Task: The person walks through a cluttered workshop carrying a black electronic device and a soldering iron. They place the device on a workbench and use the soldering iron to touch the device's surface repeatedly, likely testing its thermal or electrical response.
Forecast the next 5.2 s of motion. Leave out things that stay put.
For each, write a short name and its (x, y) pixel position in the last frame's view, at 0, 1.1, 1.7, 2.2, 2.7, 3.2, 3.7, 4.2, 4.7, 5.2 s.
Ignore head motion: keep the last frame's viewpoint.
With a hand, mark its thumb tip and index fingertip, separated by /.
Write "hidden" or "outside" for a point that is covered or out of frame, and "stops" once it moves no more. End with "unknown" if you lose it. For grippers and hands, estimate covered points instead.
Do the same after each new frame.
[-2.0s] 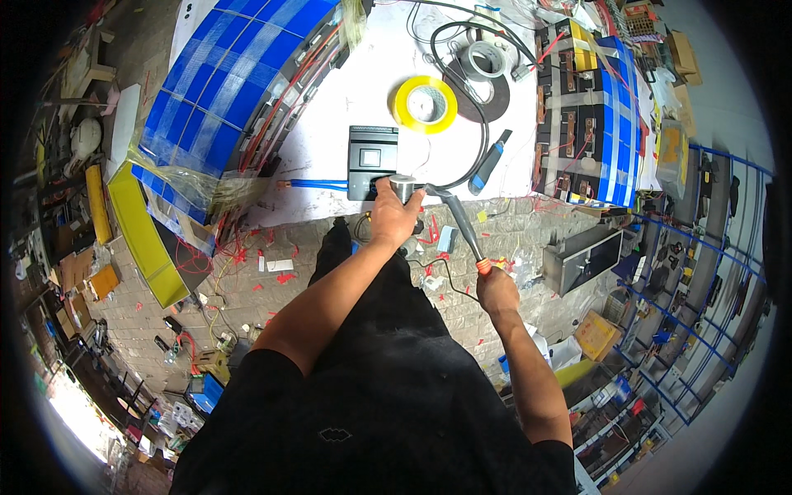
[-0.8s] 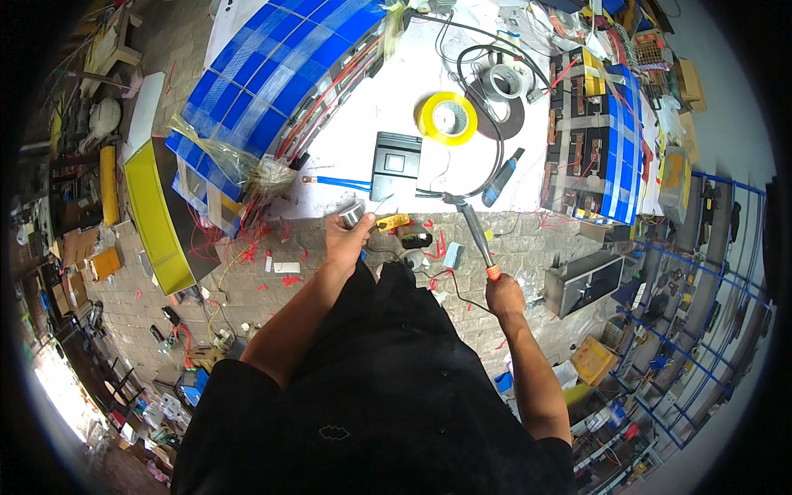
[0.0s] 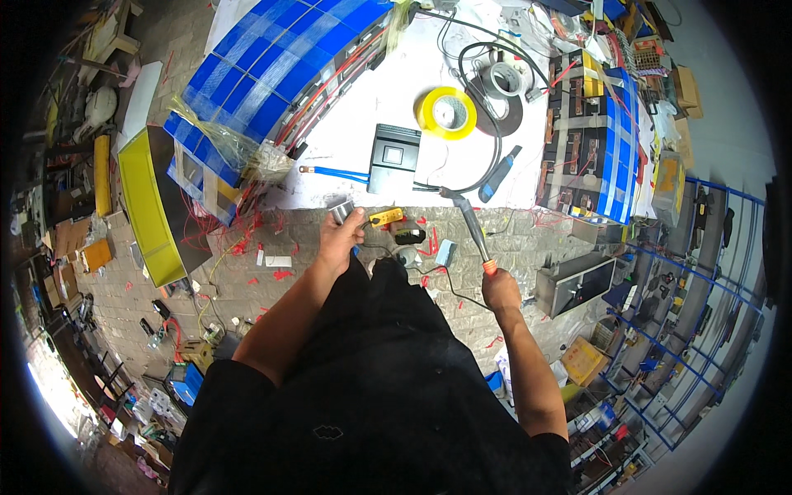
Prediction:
silver solder wire spool: (342, 210) (339, 210) (397, 195) (398, 194) (399, 194) (400, 194) stops
left hand: (359, 211)/(355, 212) (361, 209)/(343, 208) (414, 201)/(386, 190) (414, 200)/(387, 188) (416, 200)/(387, 189) (417, 200)/(390, 188) (419, 201)/(391, 190) stops

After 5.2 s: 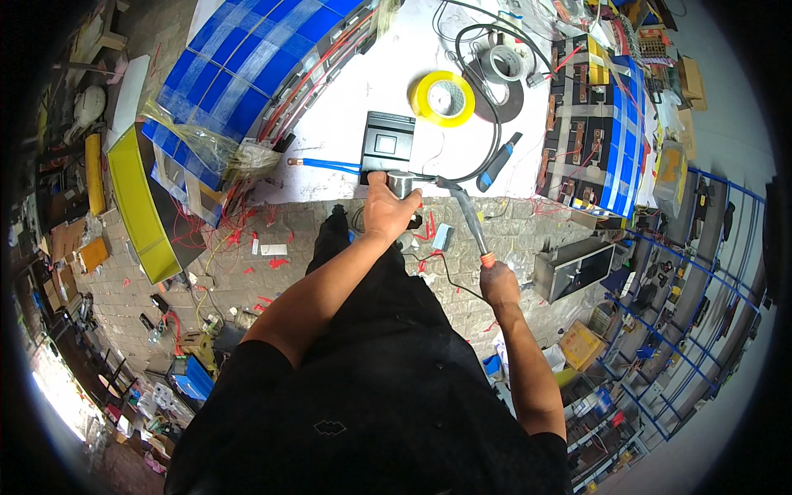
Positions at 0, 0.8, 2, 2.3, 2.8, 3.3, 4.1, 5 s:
silver solder wire spool: (400, 183) (402, 184) (405, 183) (405, 183) (408, 182) (411, 181) (417, 180) (404, 186)

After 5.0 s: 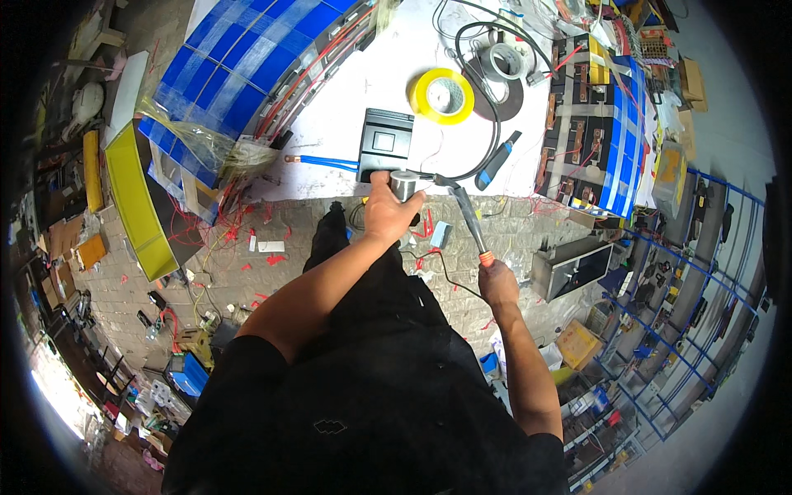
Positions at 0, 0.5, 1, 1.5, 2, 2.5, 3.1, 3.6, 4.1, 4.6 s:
silver solder wire spool: (402, 184) (350, 211) (347, 214) (351, 219) (359, 220) (370, 221) (433, 259) (422, 248) (393, 236) (378, 200)
orange-handled soldering iron: (474, 225) (472, 221) (473, 222) (471, 224) (472, 226) (479, 229) (499, 224) (525, 227) (508, 226) (472, 236)
left hand: (421, 194)/(393, 179) (367, 216)/(357, 208) (349, 226)/(352, 207) (356, 230)/(357, 214) (367, 233)/(365, 216) (381, 235)/(383, 223) (441, 283)/(445, 254) (439, 267)/(438, 258) (415, 249)/(406, 229) (404, 208)/(388, 193)
right hand: (483, 264)/(490, 273) (482, 262)/(489, 269) (478, 263)/(486, 269) (475, 264)/(481, 271) (471, 266)/(478, 273) (471, 272)/(475, 281) (458, 261)/(455, 271) (477, 248)/(475, 257) (479, 250)/(475, 263) (477, 269)/(473, 285)

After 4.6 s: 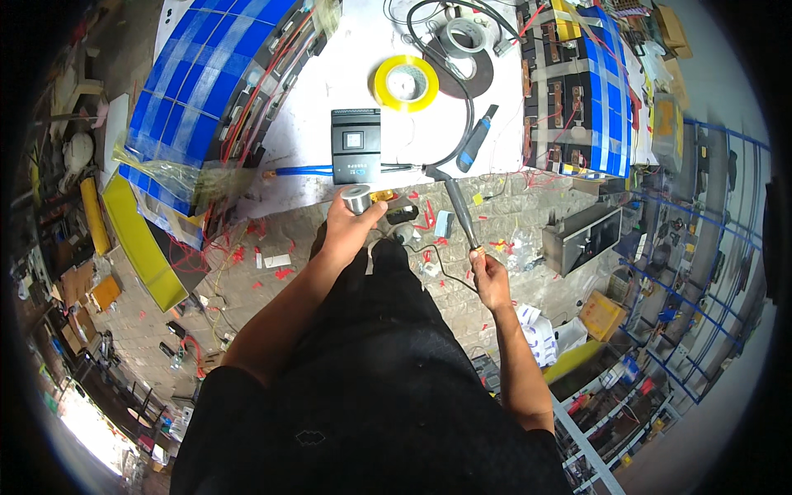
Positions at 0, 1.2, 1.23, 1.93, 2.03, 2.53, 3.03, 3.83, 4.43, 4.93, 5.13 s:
silver solder wire spool: (356, 199) (365, 188) (365, 188) (369, 187) (369, 187) (371, 187) (373, 188) (373, 190) (374, 188) stops
left hand: (383, 203)/(367, 191) (391, 192)/(375, 184) (391, 192)/(375, 183) (395, 189)/(379, 181) (395, 189)/(378, 180) (397, 190)/(380, 183) (399, 193)/(382, 185) (398, 194)/(379, 185) (399, 192)/(381, 184) stops

